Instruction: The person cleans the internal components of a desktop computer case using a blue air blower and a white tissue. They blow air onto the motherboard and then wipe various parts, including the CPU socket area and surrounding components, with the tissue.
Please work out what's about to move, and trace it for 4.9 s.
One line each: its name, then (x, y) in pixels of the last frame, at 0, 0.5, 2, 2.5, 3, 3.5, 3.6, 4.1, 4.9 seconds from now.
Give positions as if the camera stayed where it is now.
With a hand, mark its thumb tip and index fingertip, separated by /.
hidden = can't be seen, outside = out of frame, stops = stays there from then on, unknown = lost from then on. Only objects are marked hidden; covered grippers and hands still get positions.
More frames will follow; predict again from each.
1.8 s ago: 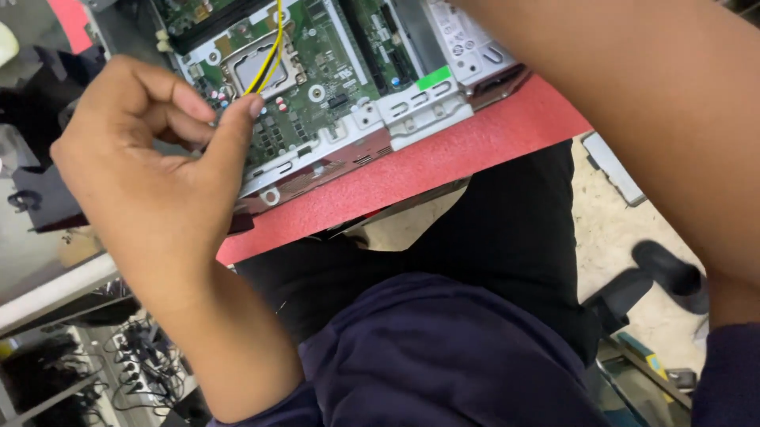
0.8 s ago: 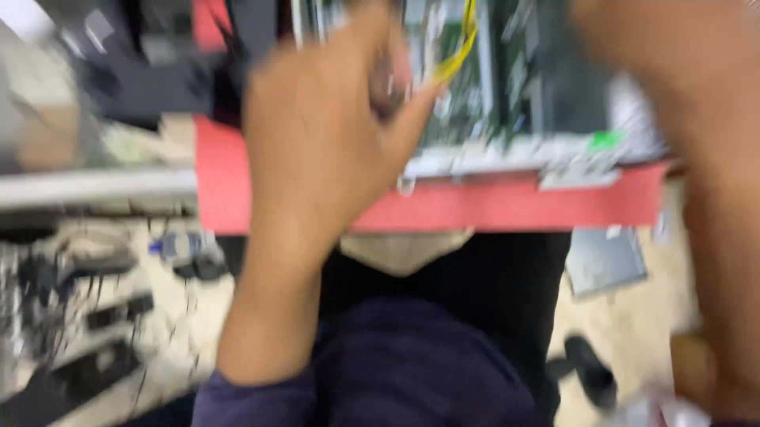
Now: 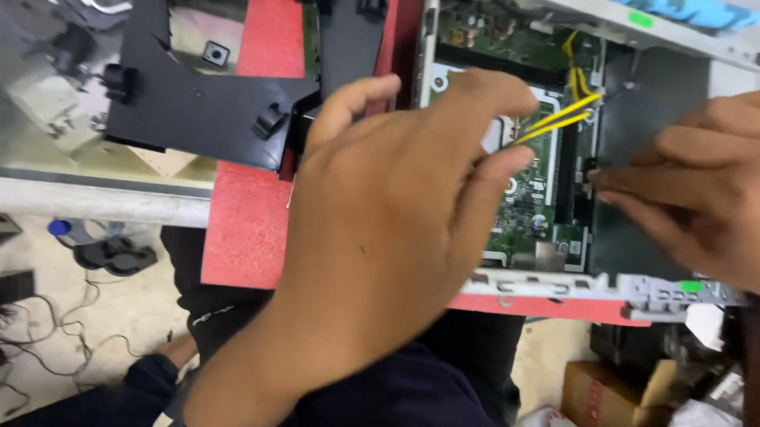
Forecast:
yellow and black power cable: (560, 117) (587, 120) (650, 4) (665, 2) (653, 3) (663, 13) (667, 6) (684, 5) (685, 2)
left hand: (515, 147)/(523, 111) (510, 160)/(544, 14) (521, 172)/(559, 88) (521, 181)/(572, 87) (516, 183)/(568, 78) (492, 193)/(566, 72) (492, 193)/(566, 67) (501, 189)/(578, 64) (510, 186)/(581, 63)
right hand: (604, 199)/(594, 173) (609, 171)/(597, 155) (549, 106)/(539, 108) (546, 111)/(534, 113) (560, 110)/(551, 105) (495, 72)/(495, 82) (480, 64)/(479, 80) (478, 73)/(473, 93) (474, 77)/(474, 95)

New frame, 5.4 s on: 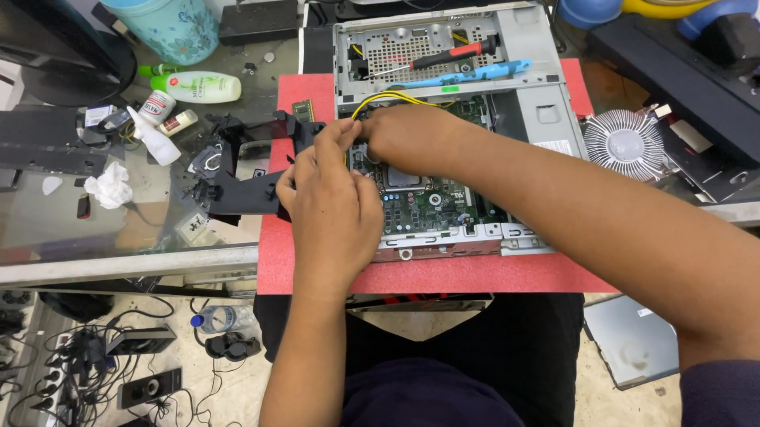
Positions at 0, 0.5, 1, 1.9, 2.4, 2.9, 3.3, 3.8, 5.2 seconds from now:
small white tissue wad: hidden hidden hidden (382, 150) (418, 142) (425, 147) (425, 145) (439, 146) (462, 167)
yellow and black power cable: (380, 95) (381, 95) (378, 98) (375, 98) (376, 106) (375, 104) (374, 100) (372, 102) (361, 103)
right hand: (381, 146)/(388, 158) (383, 147)/(385, 161) (395, 143)/(399, 154) (407, 143)/(406, 153) (457, 144)/(437, 149) (432, 153)/(434, 139) (443, 152)/(430, 149) (470, 146)/(462, 155) (494, 165)/(469, 175)

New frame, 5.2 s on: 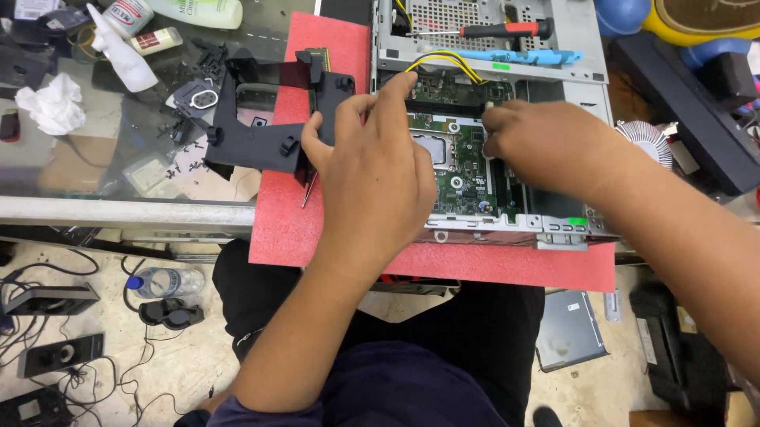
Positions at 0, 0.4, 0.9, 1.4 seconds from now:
small white tissue wad: (486, 151) (486, 165) (488, 174) (464, 181)
left hand: (405, 150)/(410, 82) (408, 145)/(417, 75) (410, 139)/(420, 71) (410, 140)/(421, 69)
right hand: (521, 153)/(490, 160) (526, 169)/(484, 174) (529, 186)/(492, 192) (515, 181)/(457, 185)

